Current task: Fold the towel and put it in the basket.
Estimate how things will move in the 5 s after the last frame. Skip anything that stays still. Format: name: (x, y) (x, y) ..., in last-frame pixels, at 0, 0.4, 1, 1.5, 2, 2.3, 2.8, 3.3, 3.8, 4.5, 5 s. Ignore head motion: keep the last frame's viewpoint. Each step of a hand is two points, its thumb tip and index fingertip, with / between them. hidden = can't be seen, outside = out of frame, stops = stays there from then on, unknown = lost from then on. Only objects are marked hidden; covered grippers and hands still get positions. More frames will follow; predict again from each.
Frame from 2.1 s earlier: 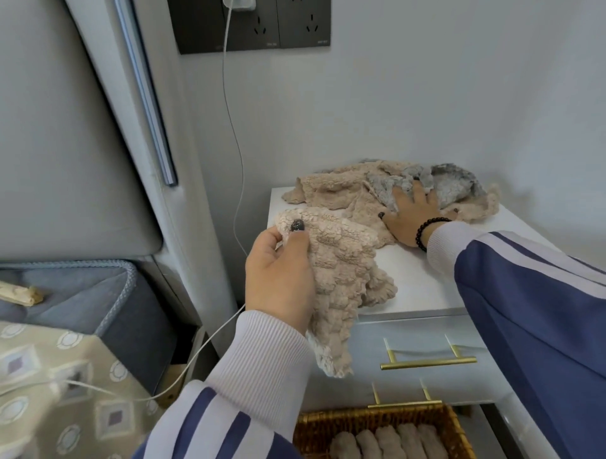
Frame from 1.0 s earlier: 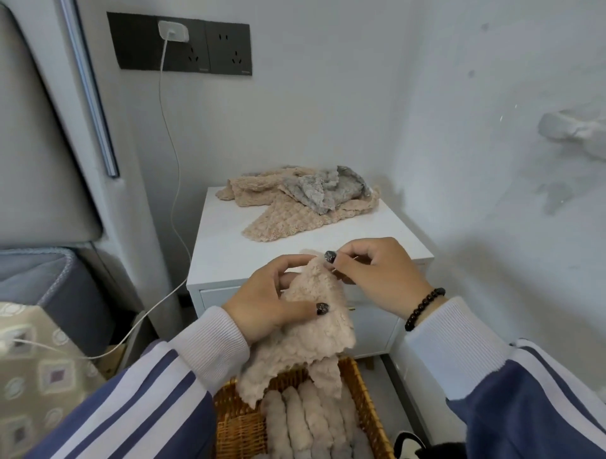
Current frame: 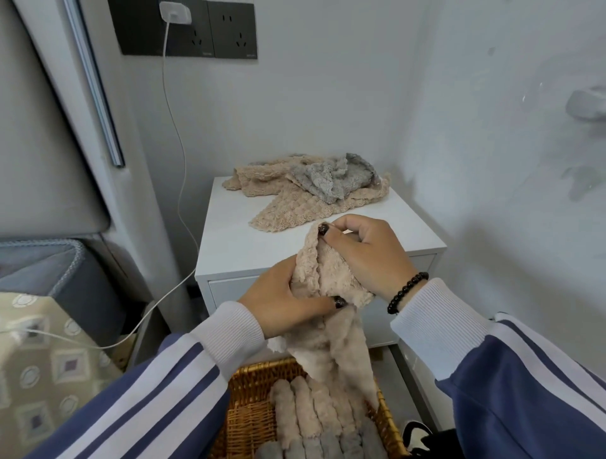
beige textured towel: (329, 308) (320, 288) (290, 275) (303, 259) (300, 243) (296, 232) (287, 228) (282, 243) (285, 245) (294, 247) (292, 252)
left hand: (343, 302)/(334, 265) (255, 256)/(266, 246) (255, 229)/(255, 224) (266, 219)/(251, 222) (235, 198)/(237, 208) (245, 191)/(249, 184) (220, 190)/(232, 183) (202, 212)/(219, 224) (220, 252)/(226, 229) (238, 255)/(229, 219) (233, 268)/(235, 232)
right hand: (326, 227)/(324, 241) (353, 233)/(364, 233) (332, 229)/(343, 230) (347, 211)/(350, 210) (332, 186)/(326, 185) (341, 180)/(339, 183) (346, 190)/(350, 187) (346, 256)/(344, 237) (341, 260)/(342, 239) (358, 237)/(363, 224) (356, 256)/(362, 237)

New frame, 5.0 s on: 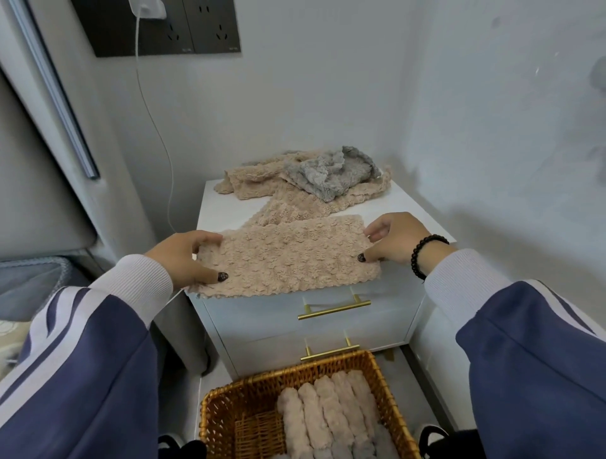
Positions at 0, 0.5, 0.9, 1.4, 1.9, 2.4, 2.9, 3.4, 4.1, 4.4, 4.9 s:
beige textured towel: (289, 257) (283, 255) (284, 257) (291, 265) (305, 271) (319, 271) (319, 275) (307, 289) (304, 276) (306, 280) (320, 325)
left hand: (225, 280)/(226, 240) (268, 243)/(268, 219) (244, 238)/(243, 222) (235, 261)/(225, 255) (198, 237)/(219, 241) (217, 238)/(233, 252) (271, 239)/(290, 244) (283, 255)/(309, 250) (264, 250)/(280, 241) (264, 245)/(272, 242) (291, 286)/(295, 288)
right hand: (358, 258)/(363, 237) (294, 246)/(280, 224) (311, 234)/(324, 215) (341, 245)/(347, 226) (394, 219)/(377, 219) (399, 207)/(402, 222) (346, 222)/(355, 224) (306, 269)/(303, 251) (321, 233)/(345, 208) (307, 240)/(314, 239) (302, 290)/(315, 273)

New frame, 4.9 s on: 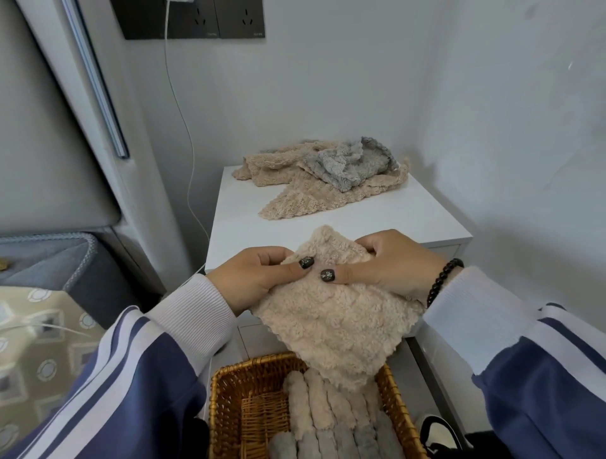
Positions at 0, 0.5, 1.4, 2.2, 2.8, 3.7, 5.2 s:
beige textured towel: (336, 308) (325, 261) (350, 265) (335, 263) (317, 293) (289, 362) (278, 408)
left hand: (310, 269)/(313, 272) (294, 232)/(301, 238) (337, 272)/(336, 248) (297, 283)/(317, 244) (270, 250)/(284, 272) (261, 347)/(257, 342) (270, 374)/(273, 389)
right hand: (322, 273)/(332, 259) (365, 235)/(359, 257) (375, 258)/(376, 234) (388, 278)/(349, 240) (346, 270)/(353, 284) (282, 400)/(289, 368) (273, 433)/(284, 388)

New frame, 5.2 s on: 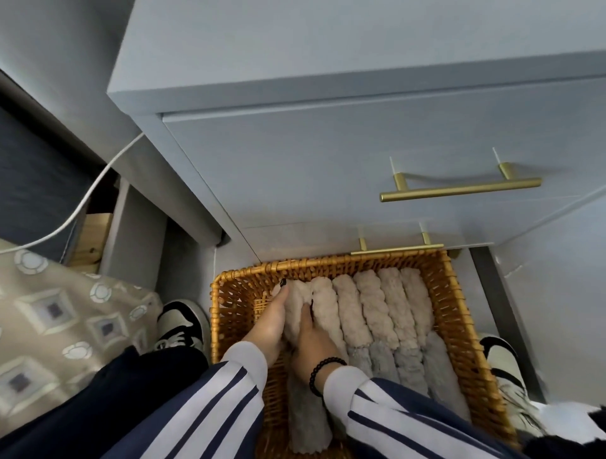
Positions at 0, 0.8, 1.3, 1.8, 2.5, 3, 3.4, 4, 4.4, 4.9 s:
beige textured towel: (297, 310) (303, 323) (310, 324) (317, 326) (300, 300) stops
left hand: (290, 283)/(292, 296) (313, 287)/(302, 291) unknown
right hand: (293, 345)/(306, 295) (296, 413)/(282, 386) unknown

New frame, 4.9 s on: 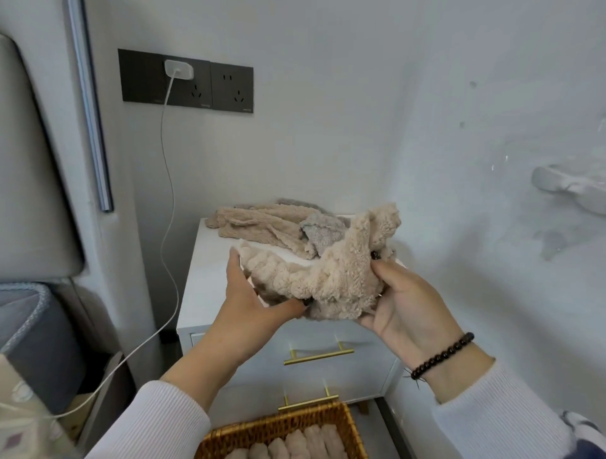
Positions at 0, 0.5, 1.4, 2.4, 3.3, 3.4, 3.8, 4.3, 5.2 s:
beige textured towel: (336, 274) (339, 350) (342, 366) (290, 311) (281, 277) (282, 269) (287, 281) (287, 284) (283, 287)
left hand: (307, 298)/(249, 242) (326, 314)/(316, 304) (313, 355)/(301, 327) (214, 267)/(216, 277) (231, 228)/(228, 237) (230, 225)/(230, 237) (228, 256)/(234, 252) (224, 289)/(235, 266) (215, 266)/(217, 259)
right hand: (361, 262)/(345, 253) (340, 284)/(340, 285) (353, 275)/(353, 276) (342, 249)/(344, 253) (325, 226)/(320, 232) (331, 217)/(320, 226) (338, 253)/(337, 249) (345, 291)/(339, 275) (343, 260)/(345, 254)

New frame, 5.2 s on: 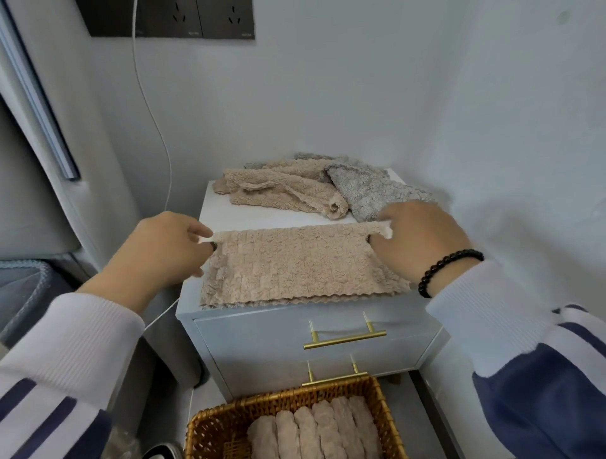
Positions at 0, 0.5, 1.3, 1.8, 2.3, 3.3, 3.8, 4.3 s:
beige textured towel: (298, 265) (301, 263) (308, 268) (312, 285) (332, 313) (324, 378) (315, 370) (334, 365)
left hand: (214, 241)/(218, 232) (281, 251)/(278, 232) (247, 245)/(237, 239) (239, 273)/(241, 260) (211, 284)/(237, 283) (299, 306)/(334, 311) (283, 317)/(303, 312) (288, 306)/(290, 284)
right hand: (375, 230)/(377, 222) (294, 252)/(285, 230) (363, 238)/(366, 233) (387, 249)/(383, 240) (448, 244)/(446, 234) (322, 318)/(326, 292) (359, 333)/(358, 274) (357, 348)/(354, 314)

